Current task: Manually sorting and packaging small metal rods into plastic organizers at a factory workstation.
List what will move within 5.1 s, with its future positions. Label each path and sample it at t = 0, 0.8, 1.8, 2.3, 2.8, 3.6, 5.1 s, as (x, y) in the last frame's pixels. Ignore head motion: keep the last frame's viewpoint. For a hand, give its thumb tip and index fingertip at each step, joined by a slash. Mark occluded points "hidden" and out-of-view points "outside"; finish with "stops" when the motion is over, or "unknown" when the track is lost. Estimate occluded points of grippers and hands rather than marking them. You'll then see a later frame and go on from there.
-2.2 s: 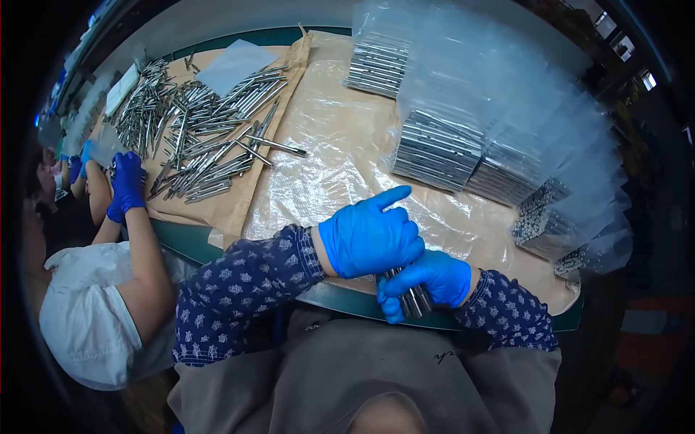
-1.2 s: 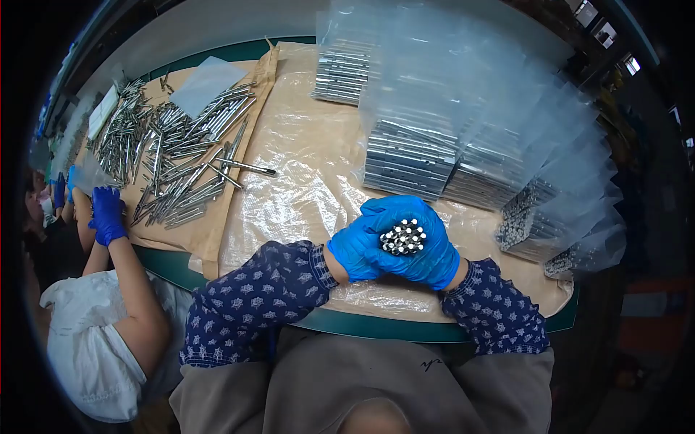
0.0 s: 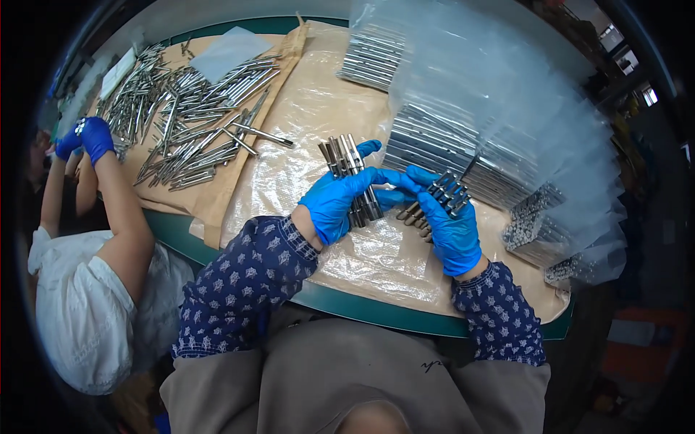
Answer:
bundle of steel rods: (350, 180) (332, 198) (333, 195) (336, 191) (334, 196) (329, 203) (336, 206)
small bunch of steel rods: (437, 203) (432, 206) (432, 227) (431, 227) (432, 229) (431, 229) (439, 227)
left hand: (372, 169)/(378, 148) (308, 167)/(366, 162) (278, 162)/(361, 161) (272, 157)/(360, 165) unknown
right hand: (422, 193)/(414, 173) (416, 205)/(407, 183) (486, 194)/(407, 189) (482, 193)/(407, 186) (480, 197)/(410, 190) (477, 196)/(410, 189) (501, 197)/(416, 179)

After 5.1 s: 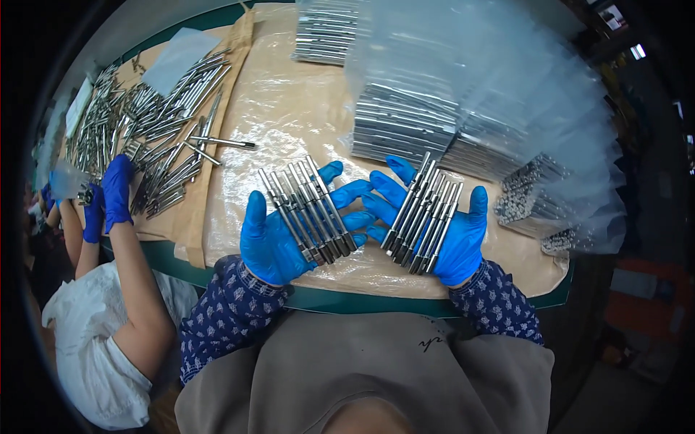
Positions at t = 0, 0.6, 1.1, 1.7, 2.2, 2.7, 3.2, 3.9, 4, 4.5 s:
small bunch of steel rods: (422, 215) (434, 226) (429, 220) (440, 232) (436, 227) (426, 226) (423, 191) (448, 210) (446, 212) hidden
left hand: (253, 180)/(341, 167) (251, 175)/(328, 160) (250, 178)/(328, 159) (248, 181)/(329, 162) (248, 178)/(333, 160) (265, 182)/(354, 173) (265, 183)/(355, 174) (261, 180)/(348, 169) (255, 180)/(346, 167) (254, 180)/(342, 168)
right hand: (489, 179)/(393, 162) (509, 194)/(406, 172) (499, 187)/(402, 168) (499, 192)/(393, 170) (495, 201)/(412, 178) (415, 230)/(388, 205) (404, 193)/(382, 168) (472, 189)/(424, 159) (493, 188)/(420, 159) unknown

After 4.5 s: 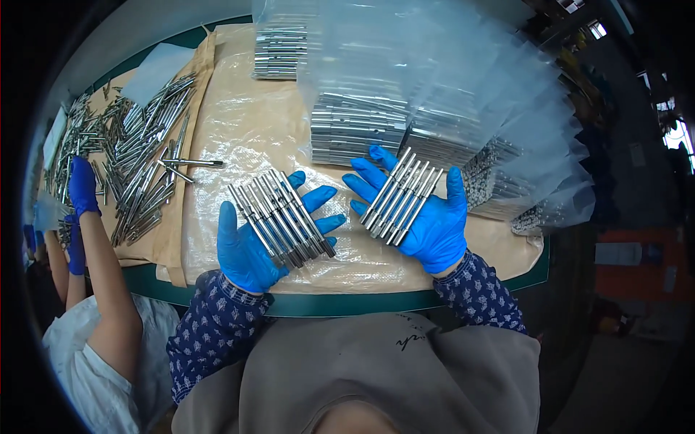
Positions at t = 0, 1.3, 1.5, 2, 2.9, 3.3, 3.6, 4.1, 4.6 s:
bundle of steel rods: (281, 219) (278, 227) (257, 221) (325, 206) (333, 185) (338, 185) (326, 166) (324, 186) (321, 175)
left hand: (223, 192)/(304, 175) (280, 217)/(299, 189) (260, 211)/(271, 185) (338, 225)/(344, 188) (352, 182)/(358, 161) (353, 193)/(364, 177) (329, 169)/(329, 117) (158, 91)/(156, 94) (163, 112)/(161, 104)

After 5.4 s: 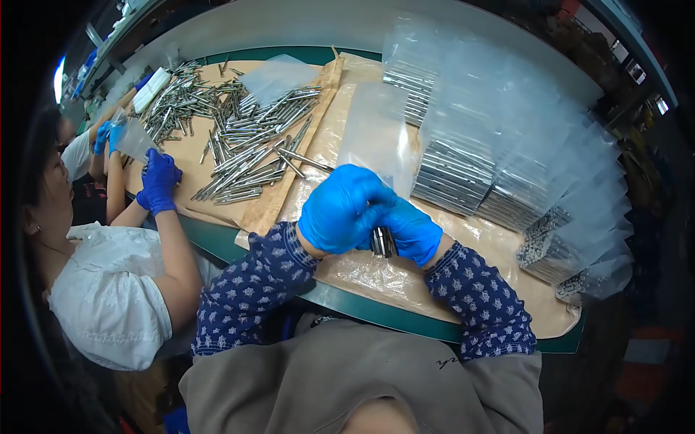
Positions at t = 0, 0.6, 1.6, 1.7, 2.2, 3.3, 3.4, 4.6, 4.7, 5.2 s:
bundle of steel rods: (381, 233) (396, 200) (362, 181) (342, 196) (377, 212) (428, 156) (428, 156) hidden hidden hidden
clear plastic bag: (375, 136) (385, 176) (352, 188) (360, 179) (382, 178) (437, 140) (437, 140) hidden hidden hidden
left hand: (382, 202)/(384, 194) (378, 228)/(382, 218) (336, 170)/(356, 122) (322, 144)/(344, 108) (362, 111)/(388, 87) (296, 191)/(307, 172) (294, 183)/(305, 162) (345, 183)/(358, 178) (341, 179)/(352, 169) (333, 171)/(352, 179)
right hand: (360, 219)/(356, 210) (385, 187)/(382, 169) (401, 209)/(387, 157) (424, 189)/(406, 161) (431, 200)/(423, 189) (338, 183)/(326, 156) (338, 181)/(327, 155) (305, 126)/(300, 122) (309, 136)/(305, 133) (306, 149)/(297, 149)

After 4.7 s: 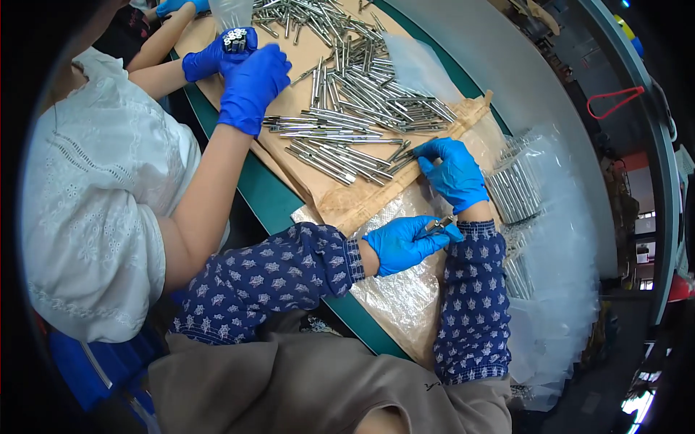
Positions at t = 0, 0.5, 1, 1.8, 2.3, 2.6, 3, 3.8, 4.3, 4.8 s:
handful of steel rods: (437, 227) (436, 221) (409, 218) (417, 229) (421, 234) (419, 233) (419, 234) (415, 235) (416, 228) (419, 230)
left hand: (445, 243)/(455, 237) (449, 235)/(452, 248) (425, 186)/(427, 193) (440, 209)/(438, 232) (447, 216)/(442, 240) (447, 214)/(441, 239) stops
right hand: (424, 159)/(421, 151) (413, 169)/(404, 161) (426, 207)/(418, 186) (428, 159)/(421, 150) (413, 155)/(404, 147) (440, 157)/(435, 150) (398, 150)/(397, 141) (379, 149)/(379, 139) (390, 164)/(386, 146) (410, 158)/(413, 147)

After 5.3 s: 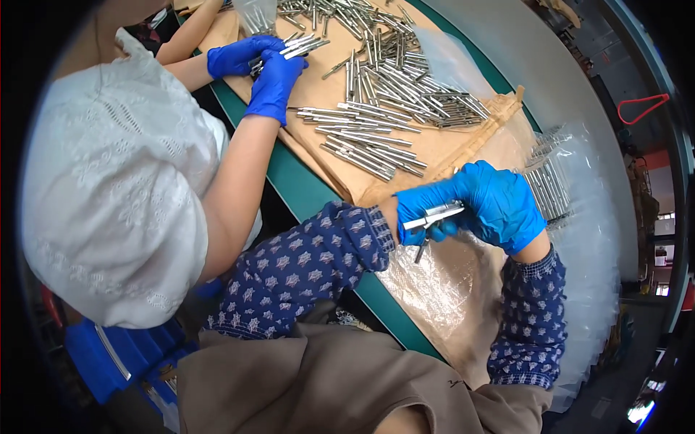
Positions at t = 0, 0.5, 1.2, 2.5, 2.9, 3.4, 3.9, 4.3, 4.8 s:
handful of steel rods: (434, 222) (452, 221) (452, 226) (449, 222) (436, 218) (441, 214) (452, 208) (462, 250) (463, 285)
left hand: (467, 174)/(470, 205) (473, 225)/(483, 221) (478, 231)/(487, 227) (476, 218)/(487, 220) (446, 165)/(465, 201) (462, 220)/(466, 214) (469, 245)/(474, 227) (467, 282)/(478, 271) (449, 280)/(481, 275)
right hand: (464, 210)/(453, 191) (424, 140)/(420, 127) (411, 162)/(396, 134) (415, 153)/(414, 146) (462, 219)/(458, 196) (480, 153)/(485, 134) (383, 174)/(384, 165) (364, 161)/(362, 155) (412, 169)/(415, 162)

